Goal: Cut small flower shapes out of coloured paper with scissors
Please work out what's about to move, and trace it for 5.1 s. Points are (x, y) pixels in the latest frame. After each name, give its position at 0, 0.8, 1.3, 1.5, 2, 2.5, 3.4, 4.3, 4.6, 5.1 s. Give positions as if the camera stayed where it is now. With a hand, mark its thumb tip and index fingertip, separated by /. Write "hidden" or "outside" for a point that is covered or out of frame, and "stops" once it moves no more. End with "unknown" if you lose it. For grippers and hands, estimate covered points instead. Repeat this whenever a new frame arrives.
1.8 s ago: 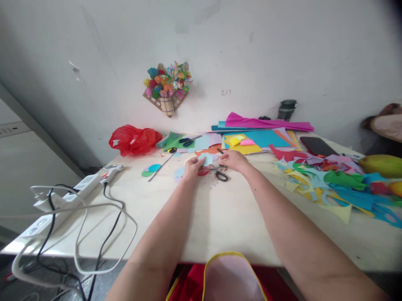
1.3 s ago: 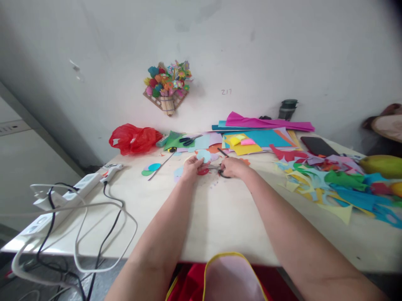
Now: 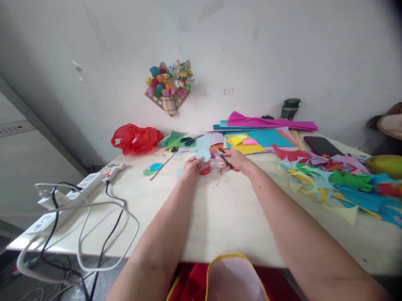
light blue paper flower: (203, 155) (212, 165) (205, 157) stops
left hand: (206, 157)/(200, 159) (216, 167)/(212, 166) (210, 159)/(207, 159) (208, 160)/(205, 158) stops
right hand: (216, 160)/(218, 162) (214, 162)/(214, 155) (215, 162)/(221, 166) (214, 165)/(220, 168) (213, 166)/(219, 169) (212, 167)/(219, 169) (214, 170)/(219, 169) (215, 170)/(217, 169) (213, 168)/(219, 168) (208, 163)/(213, 157)

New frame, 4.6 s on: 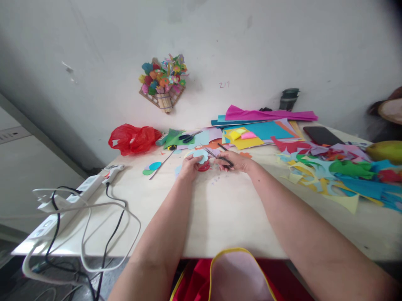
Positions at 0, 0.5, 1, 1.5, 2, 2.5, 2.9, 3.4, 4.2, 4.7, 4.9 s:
black-handled scissors: (218, 159) (216, 150) (219, 146) (218, 156) (218, 159) stops
right hand: (212, 164)/(218, 164) (207, 160)/(212, 153) (210, 152)/(215, 149) (213, 160)/(220, 163) (212, 164)/(219, 166) (211, 164)/(218, 165) (214, 164)/(217, 165) stops

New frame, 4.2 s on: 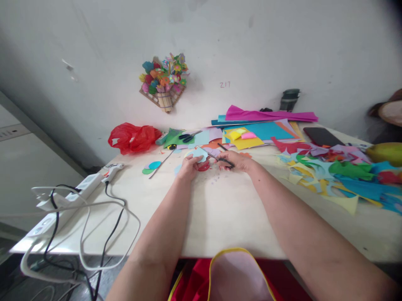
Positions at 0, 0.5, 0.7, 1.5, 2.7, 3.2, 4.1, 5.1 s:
black-handled scissors: (217, 159) (217, 159) (217, 159) (215, 151) (216, 157) stops
right hand: (215, 165)/(216, 165) (214, 166)/(215, 165) (213, 165)/(214, 164) (208, 161)/(211, 154) (208, 163)/(214, 164) (208, 164)/(216, 165) stops

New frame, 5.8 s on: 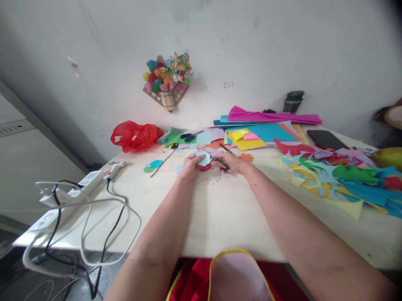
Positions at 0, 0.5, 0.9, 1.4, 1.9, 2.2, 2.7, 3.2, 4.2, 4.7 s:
light blue paper flower: (204, 158) (203, 157) (202, 157) (202, 157) (205, 156) (209, 159) (209, 155) (204, 151) (203, 152) (198, 150)
black-handled scissors: (215, 159) (217, 158) (216, 158) (216, 158) (217, 156) (222, 149) (223, 147) (219, 155) (219, 159) (219, 159)
right hand: (207, 166)/(214, 165) (210, 162)/(217, 165) (209, 164)/(217, 165) (208, 165)/(217, 166) (210, 165)/(214, 160) (212, 159)/(216, 153) (212, 153)/(218, 148) (212, 162)/(217, 161) (213, 164)/(220, 166) (213, 167)/(221, 167)

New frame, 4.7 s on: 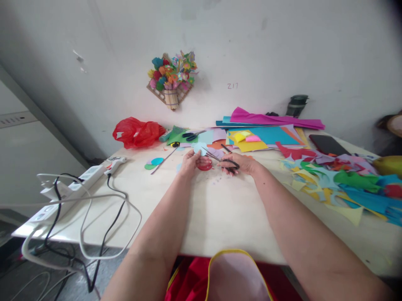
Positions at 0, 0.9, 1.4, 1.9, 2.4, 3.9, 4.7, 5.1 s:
light blue paper flower: (200, 150) (211, 156) (210, 154) (212, 155) (214, 160) (201, 150) stops
black-handled scissors: (220, 160) (223, 148) (224, 147) (228, 145) (228, 146) (221, 155) (215, 158) (215, 158)
left hand: (205, 150)/(202, 154) (212, 160)/(206, 162) (210, 156)/(203, 160) (211, 157)/(207, 153) (214, 162)/(211, 154) (205, 152)/(201, 152) stops
right hand: (215, 167)/(222, 168) (213, 157)/(219, 152) (213, 151)/(220, 148) (216, 149)/(224, 146) (216, 151)/(223, 147) (212, 159)/(220, 161) (207, 163)/(216, 165) (208, 162)/(216, 164)

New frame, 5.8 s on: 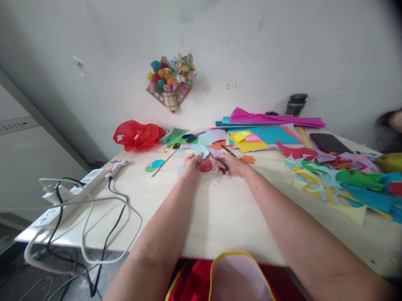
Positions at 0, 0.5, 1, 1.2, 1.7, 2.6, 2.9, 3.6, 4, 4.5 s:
light blue paper flower: (200, 150) (201, 151) (201, 152) (202, 152) (203, 155) stops

